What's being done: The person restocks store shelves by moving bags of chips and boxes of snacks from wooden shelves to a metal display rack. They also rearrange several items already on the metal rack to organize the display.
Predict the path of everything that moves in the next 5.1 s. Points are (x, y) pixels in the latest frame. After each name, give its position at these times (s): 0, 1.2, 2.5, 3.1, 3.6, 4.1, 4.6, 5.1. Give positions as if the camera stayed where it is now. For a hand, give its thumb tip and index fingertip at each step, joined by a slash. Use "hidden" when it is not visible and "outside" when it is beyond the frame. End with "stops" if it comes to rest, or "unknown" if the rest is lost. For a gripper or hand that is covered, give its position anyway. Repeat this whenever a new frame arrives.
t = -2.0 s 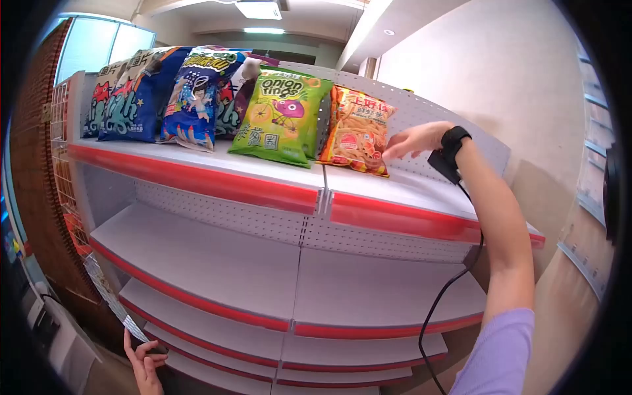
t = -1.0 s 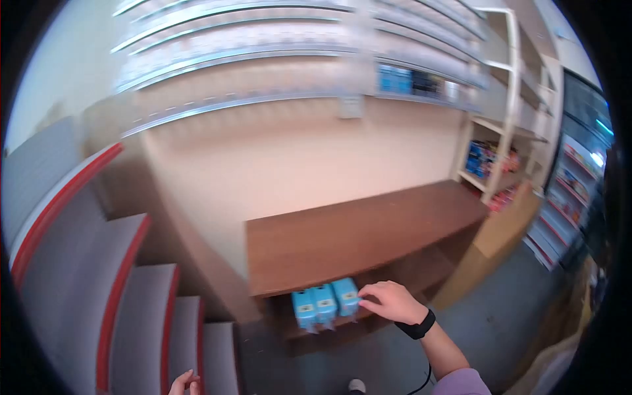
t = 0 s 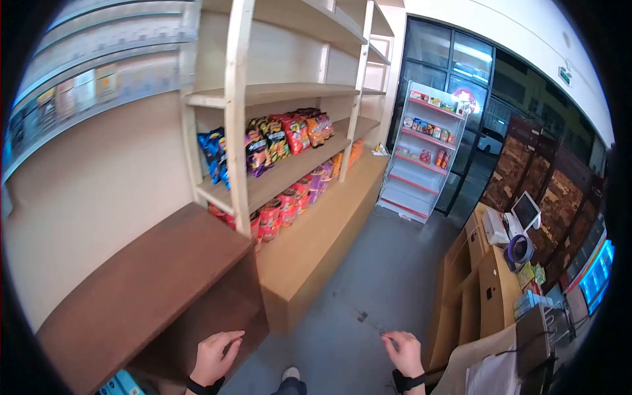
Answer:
pair of blue Lay's chip bags: (214, 156) (214, 156) (214, 156) (219, 159) (215, 163) (212, 161) (213, 161) (242, 154)
left hand: (238, 341)/(240, 334) (337, 171)/(334, 166) (324, 187)/(316, 182) (242, 165)/(212, 169) (232, 159)/(218, 165) (225, 151)/(214, 154) (228, 152)/(215, 157) (261, 155)/(248, 154)
right hand: (385, 340)/(386, 338) (377, 168)/(377, 167) (328, 147)/(327, 147) (321, 154)/(320, 153) (345, 153)/(343, 153) (351, 154)/(350, 154) (346, 155)/(345, 156) (315, 149)/(312, 148)

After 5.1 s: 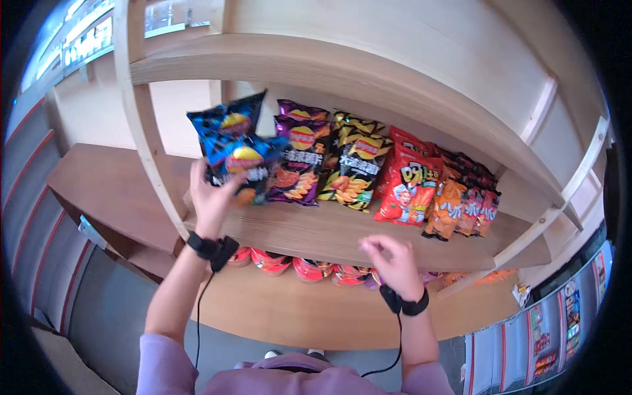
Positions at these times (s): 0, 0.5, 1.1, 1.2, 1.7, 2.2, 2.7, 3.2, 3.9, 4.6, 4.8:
pair of blue Lay's chip bags: (238, 153) (158, 294) (121, 353) (119, 358) (120, 369) hidden hidden hidden hidden hidden hidden
pair of purple Lay's chip bags: (299, 156) (296, 158) (292, 156) (290, 156) (271, 170) (130, 279) (31, 251) hidden hidden hidden hidden
left hand: (241, 175)/(219, 160) (183, 330)/(138, 305) (141, 375)/(121, 379) (140, 380)/(120, 383) (154, 380)/(122, 386) unknown
right hand: (366, 247)/(365, 241) (296, 124)/(300, 119) (295, 119)/(296, 115) (294, 121)/(296, 117) (287, 134)/(286, 132) (109, 250)/(99, 249) unknown

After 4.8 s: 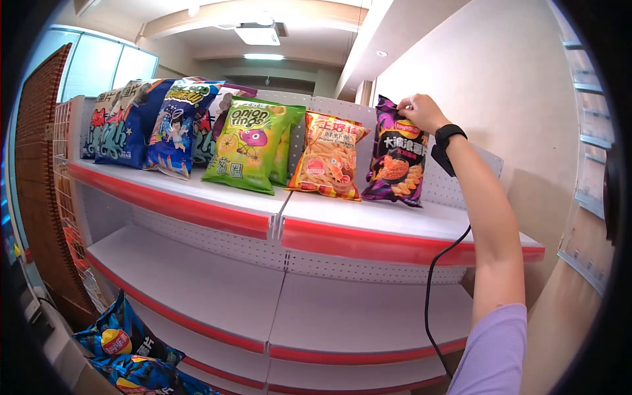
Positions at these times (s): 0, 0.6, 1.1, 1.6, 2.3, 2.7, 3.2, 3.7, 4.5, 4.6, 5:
pair of blue Lay's chip bags: (130, 355) (128, 363) (155, 280) (428, 152) (489, 161) (453, 167) (440, 172) (449, 167) (449, 167) hidden hidden
left hand: (149, 386)/(130, 378) (143, 393)/(124, 384) (129, 341)/(111, 298) (447, 141)/(360, 73) (437, 188)/(418, 99) (295, 329)/(309, 209) (228, 352)/(196, 245) (212, 359)/(194, 270) outside unknown
right hand: (402, 111)/(401, 108) (399, 120)/(394, 112) (322, 300)/(313, 249) (483, 233)/(416, 121) (491, 160)/(479, 155) (459, 163)/(450, 162) (447, 176)/(439, 174) (473, 168)/(470, 160) unknown

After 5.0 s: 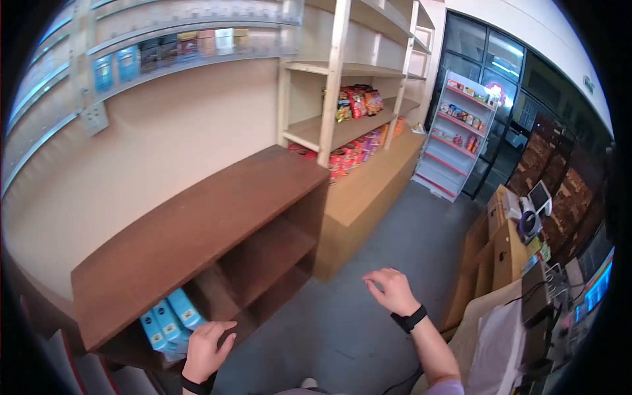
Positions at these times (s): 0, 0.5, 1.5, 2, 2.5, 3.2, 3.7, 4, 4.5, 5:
pair of yellow-black Lay's chip bags: (342, 107) (342, 107) (342, 107) (342, 107) (340, 105) (339, 106) (338, 107) (336, 101) (371, 101) (427, 171)
pair of red potato snack bags: (357, 103) (357, 103) (357, 103) (357, 103) (357, 103) (353, 106) (348, 108) (339, 112) (355, 102) (392, 115)
left hand: (232, 337)/(232, 327) (338, 221)/(337, 215) (374, 123)/(366, 115) (369, 113)/(360, 106) (348, 102)/(331, 102) (344, 100)/(330, 96) (341, 99)/(331, 98) (339, 96)/(327, 95) (381, 104)/(371, 101) (432, 169)/(434, 173)
right hand: (368, 284)/(366, 281) (424, 216)/(424, 215) (419, 146)/(418, 146) (396, 124)/(394, 125) (370, 93)/(368, 91) (350, 91)/(346, 88) (350, 88)/(350, 86) (340, 93)/(339, 91) (356, 87)/(355, 87) (395, 98)/(392, 98)

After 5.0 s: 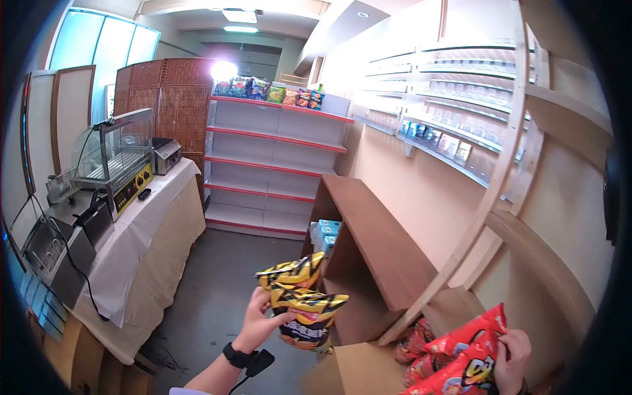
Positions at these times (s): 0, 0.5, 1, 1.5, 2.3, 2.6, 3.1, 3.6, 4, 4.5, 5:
pair of yellow-black Lay's chip bags: (301, 301) (191, 243) (221, 187) (233, 166) (309, 105) (330, 101) (333, 104) stops
pair of red potato snack bags: (464, 357) (321, 242) (311, 184) (303, 158) (326, 137) (338, 138) (342, 133) (344, 136) (345, 135) (345, 113) (344, 102)
left hand: (294, 317)/(287, 293) (184, 247)/(176, 232) (220, 185)/(212, 179) (234, 163)/(228, 159) (306, 100)/(307, 99) (330, 95)/(328, 94) (333, 98)/(329, 97) (328, 101)/(325, 99) (328, 97)/(323, 98) (332, 99)/(332, 96) (312, 93)/(312, 89)
right hand: (505, 341)/(503, 335) (345, 215)/(345, 212) (321, 161)/(320, 160) (309, 142)/(309, 141) (331, 125)/(330, 124) (342, 128)/(341, 127) (346, 123)/(346, 122) (348, 125)/(347, 124) (348, 124)/(348, 123) (347, 104)/(347, 103) (345, 94)/(345, 93)

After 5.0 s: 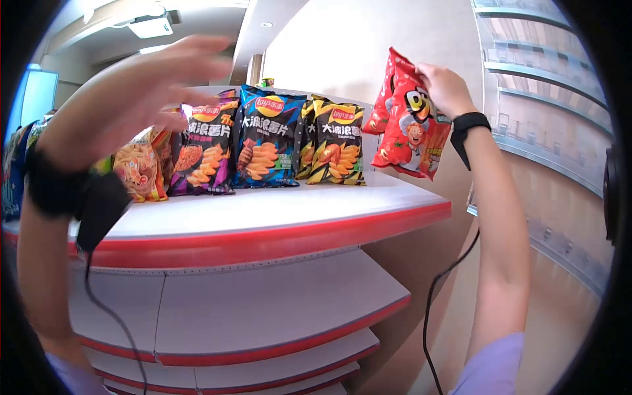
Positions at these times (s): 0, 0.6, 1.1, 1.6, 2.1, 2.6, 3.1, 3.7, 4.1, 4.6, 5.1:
pair of red potato snack bags: (410, 118) (393, 150) (392, 150) (389, 146) (389, 146) (389, 146) (389, 146) hidden hidden hidden hidden
left hand: (199, 64)/(222, 47) (68, 223)/(56, 193) (48, 244)/(52, 215) (69, 338)/(69, 297) outside unknown
right hand: (422, 75)/(418, 71) (387, 112)/(383, 112) (389, 112)/(387, 110) (399, 110)/(397, 110) (479, 346)/(480, 340) unknown

